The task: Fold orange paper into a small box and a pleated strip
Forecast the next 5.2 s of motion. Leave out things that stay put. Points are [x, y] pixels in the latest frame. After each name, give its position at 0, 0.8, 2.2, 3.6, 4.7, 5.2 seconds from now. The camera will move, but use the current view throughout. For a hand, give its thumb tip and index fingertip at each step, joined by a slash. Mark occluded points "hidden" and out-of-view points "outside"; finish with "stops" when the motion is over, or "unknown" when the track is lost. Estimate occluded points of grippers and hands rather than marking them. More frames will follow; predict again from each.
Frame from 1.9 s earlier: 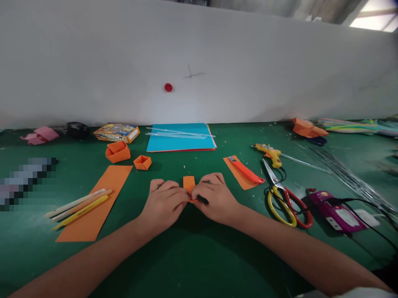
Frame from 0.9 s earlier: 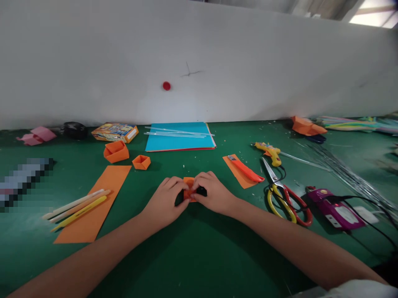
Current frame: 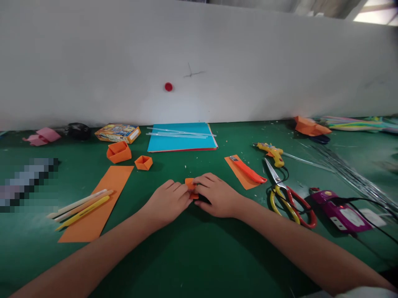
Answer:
orange pleated paper strip: [192, 189] [193, 199] [194, 204] [196, 202] [196, 205] [195, 202]
left hand: [190, 196]/[187, 198] [189, 191]/[188, 197] [190, 203]/[191, 199] [193, 205]/[190, 207] [192, 203]/[191, 207] [195, 207]/[191, 208]
right hand: [197, 200]/[194, 195] [196, 195]/[194, 192] [197, 195]/[200, 199] [202, 203]/[202, 204] [200, 200]/[200, 203] [199, 200]/[198, 203]

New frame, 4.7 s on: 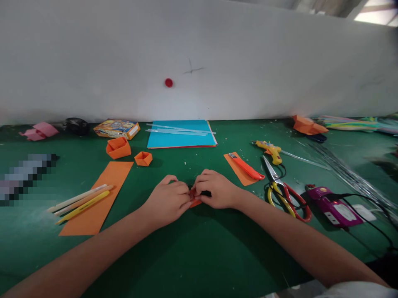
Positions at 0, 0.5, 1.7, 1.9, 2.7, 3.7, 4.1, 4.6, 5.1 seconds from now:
orange pleated paper strip: [195, 199] [194, 197] [194, 197] [194, 198] [193, 197] [189, 184] [189, 185] [189, 189] [187, 186]
left hand: [191, 198]/[190, 202] [194, 201]/[190, 203] [191, 204]/[190, 199] [192, 203]/[190, 199] [189, 200]/[192, 195] [185, 184]/[184, 187] [187, 187]/[185, 190] [190, 195]/[188, 186] [193, 194]/[191, 178]
right hand: [199, 195]/[199, 198] [197, 195]/[196, 198] [199, 200]/[196, 196] [200, 201]/[197, 199] [197, 200]/[197, 196] [195, 191]/[193, 187] [196, 189]/[193, 187] [198, 186]/[193, 184] [199, 187]/[194, 188]

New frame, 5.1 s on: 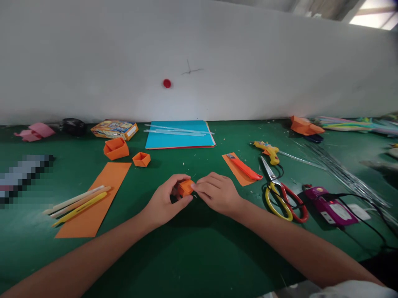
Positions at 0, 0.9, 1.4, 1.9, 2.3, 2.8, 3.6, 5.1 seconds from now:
orange pleated paper strip: [185, 188] [186, 191] [187, 194] [193, 202] [189, 194] [192, 197] [205, 196] [205, 196]
yellow hot glue gun: [268, 150] [268, 150] [268, 150] [278, 142] [289, 132] [237, 148] [221, 170] [225, 169]
left hand: [191, 196]/[189, 179] [187, 197]/[188, 186] [187, 200]/[192, 189] [194, 210]/[201, 195] [191, 203]/[197, 188] [189, 205]/[194, 183] [210, 170]/[212, 163] [209, 173]/[211, 175]
right hand: [197, 189]/[193, 190] [216, 170]/[207, 165] [279, 158]/[284, 168] unknown

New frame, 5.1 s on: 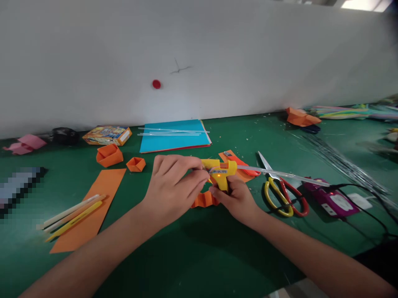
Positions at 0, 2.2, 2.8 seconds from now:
left hand: [203, 176]/[204, 178] [177, 225]/[177, 218] [204, 171]/[198, 175]

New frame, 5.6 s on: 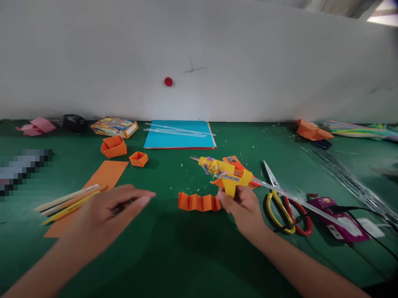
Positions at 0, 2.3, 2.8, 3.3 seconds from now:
yellow hot glue gun: [228, 174] [223, 173] [222, 173] [217, 181]
right hand: [218, 192]/[220, 193] [217, 193]/[220, 192] [217, 194]/[220, 194] [212, 197]/[217, 200]

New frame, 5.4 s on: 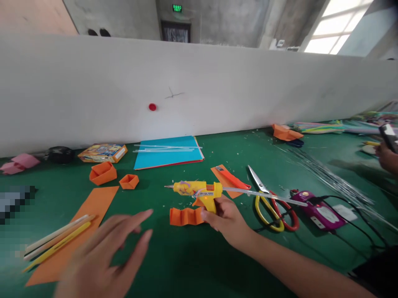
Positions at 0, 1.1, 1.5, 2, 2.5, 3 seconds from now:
left hand: [151, 231]/[155, 208] [178, 195]/[179, 194] [163, 215]/[167, 215] unknown

